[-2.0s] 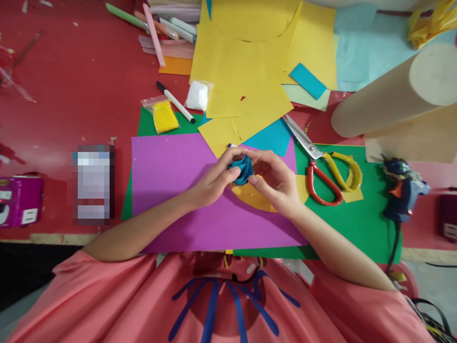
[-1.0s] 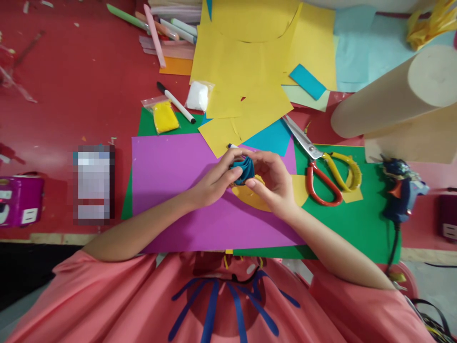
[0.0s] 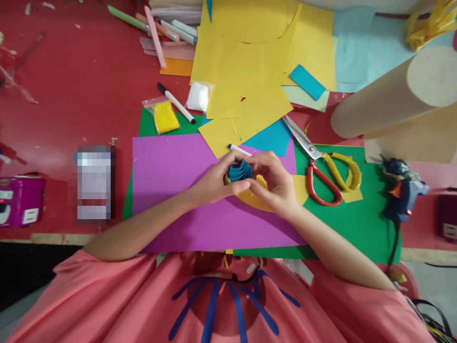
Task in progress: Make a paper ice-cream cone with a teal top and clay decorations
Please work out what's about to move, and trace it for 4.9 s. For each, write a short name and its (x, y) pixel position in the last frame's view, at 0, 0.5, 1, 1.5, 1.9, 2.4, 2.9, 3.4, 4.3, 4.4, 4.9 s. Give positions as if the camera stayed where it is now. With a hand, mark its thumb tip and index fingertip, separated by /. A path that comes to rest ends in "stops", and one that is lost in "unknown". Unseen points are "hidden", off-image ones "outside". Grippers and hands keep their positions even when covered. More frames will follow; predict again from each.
paper ice-cream cone with teal top: (239, 172) (238, 175) (237, 175) (234, 173) (235, 174) (235, 178) (236, 181) (237, 183) (232, 165) (232, 164) (238, 172)
left hand: (251, 185)/(250, 164) (244, 189)/(249, 173) (241, 188)/(249, 171) (238, 183)/(246, 168) (238, 180)/(246, 166) (241, 185)/(239, 170) (240, 189)/(233, 175) (241, 191)/(234, 176) (247, 179)/(241, 162) (247, 174)/(241, 163) (253, 197)/(247, 174)
right hand: (244, 181)/(243, 161) (243, 187)/(242, 164) (250, 186)/(245, 161) (246, 179)/(248, 179) (251, 175)/(247, 176) (250, 175)/(247, 178) (250, 177)/(248, 179) (252, 179)/(240, 178) (244, 177)/(245, 171) (243, 176)/(245, 172) (239, 183)/(242, 150)

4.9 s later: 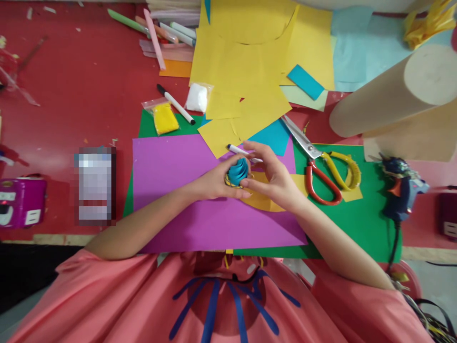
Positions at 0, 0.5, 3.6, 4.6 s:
paper ice-cream cone with teal top: (237, 172) (235, 171) (239, 161) (238, 157)
blue hot glue gun: (403, 185) (403, 185) hidden (315, 190)
left hand: (252, 196)/(247, 174) (250, 191)/(251, 164) (234, 172)/(232, 151) (237, 170)/(235, 157)
right hand: (238, 183)/(241, 151) (245, 173)/(234, 154) unknown

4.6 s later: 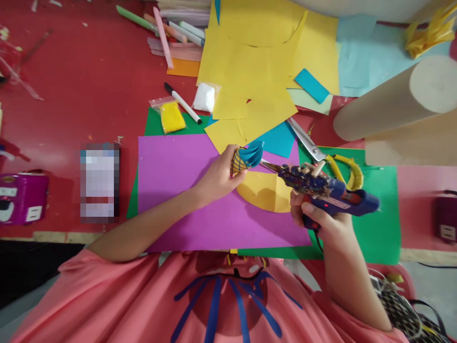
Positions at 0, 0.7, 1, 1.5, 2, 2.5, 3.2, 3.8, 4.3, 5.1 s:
paper ice-cream cone with teal top: (245, 157) (248, 166) (249, 166) (248, 165) (248, 164) (248, 161) (246, 159) (244, 157) (243, 155) (241, 154)
blue hot glue gun: (327, 191) (320, 185) (313, 183) (314, 183) (313, 187) (310, 189) (305, 193) (305, 191) (306, 190) (309, 186)
left hand: (244, 170)/(242, 157) (234, 165)/(243, 155) (235, 163)/(240, 158) (234, 164)/(242, 156) (233, 161)/(241, 155) (235, 164)/(240, 153) (233, 167)/(239, 153) (235, 168)/(238, 153) (238, 168)/(237, 154) (245, 166)/(238, 155)
right hand: (299, 201)/(297, 211) (290, 196)/(296, 204) (287, 192)/(291, 196) (287, 194)/(293, 200) (287, 198)/(299, 209) (284, 201)/(296, 211) (279, 204)/(285, 207) (281, 201)/(290, 213) (281, 200)/(288, 211) (283, 197)/(288, 206)

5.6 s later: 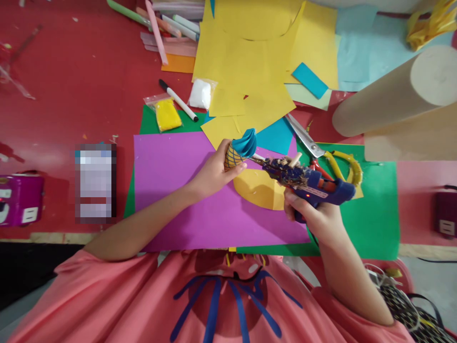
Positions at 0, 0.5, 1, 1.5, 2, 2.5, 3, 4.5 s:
blue hot glue gun: (308, 181) (312, 181) (315, 182) (316, 182) (316, 180) (316, 180) (319, 180) (309, 179)
left hand: (245, 164)/(237, 154) (246, 166)/(240, 152) (248, 168)/(238, 155) (248, 168)/(241, 158) (250, 167)/(240, 161) (248, 167)/(240, 166) (243, 161)/(240, 162) (252, 165)/(239, 159)

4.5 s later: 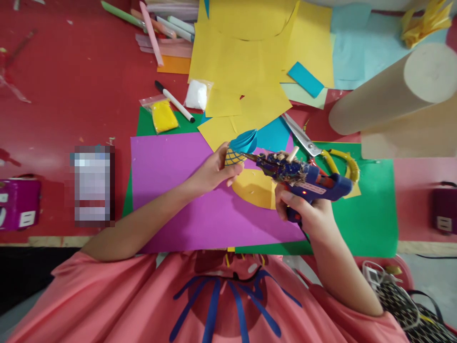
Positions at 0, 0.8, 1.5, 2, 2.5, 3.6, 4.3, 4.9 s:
paper ice-cream cone with teal top: (239, 151) (238, 151) (231, 142) (241, 150) (242, 151) (246, 155) stops
blue hot glue gun: (303, 178) (314, 180) (366, 167) (368, 175) (375, 172) stops
left hand: (248, 165)/(236, 159) (241, 159)/(238, 163) (232, 150)/(231, 157) (240, 159)/(237, 159) (239, 160)/(238, 158) (245, 160)/(243, 162) (247, 158)/(243, 164) (248, 169)/(246, 157)
right hand: (277, 191)/(283, 205) (284, 191)/(290, 208) (334, 175)/(333, 173) (353, 189)/(372, 171) (341, 161)/(338, 157) (261, 158)/(253, 159) (258, 166)/(253, 166) (271, 158)/(257, 151)

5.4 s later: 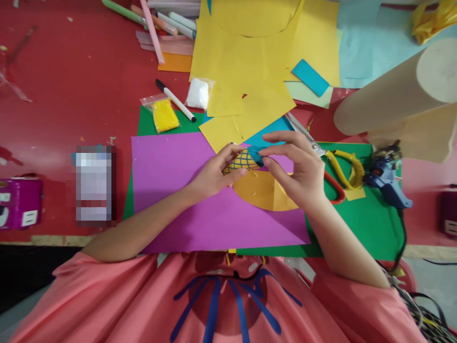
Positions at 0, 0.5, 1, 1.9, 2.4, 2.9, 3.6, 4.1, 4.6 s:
left hand: (252, 170)/(247, 156) (251, 171)/(247, 155) (251, 169)/(245, 157) (252, 170)/(250, 160) stops
right hand: (267, 158)/(259, 157) (264, 159)/(263, 161) (267, 159)/(262, 163) (266, 160)/(257, 163) (265, 161)/(260, 167) (265, 162)/(260, 170) (278, 157)/(265, 162) (266, 163)/(256, 167) (266, 168)/(256, 168)

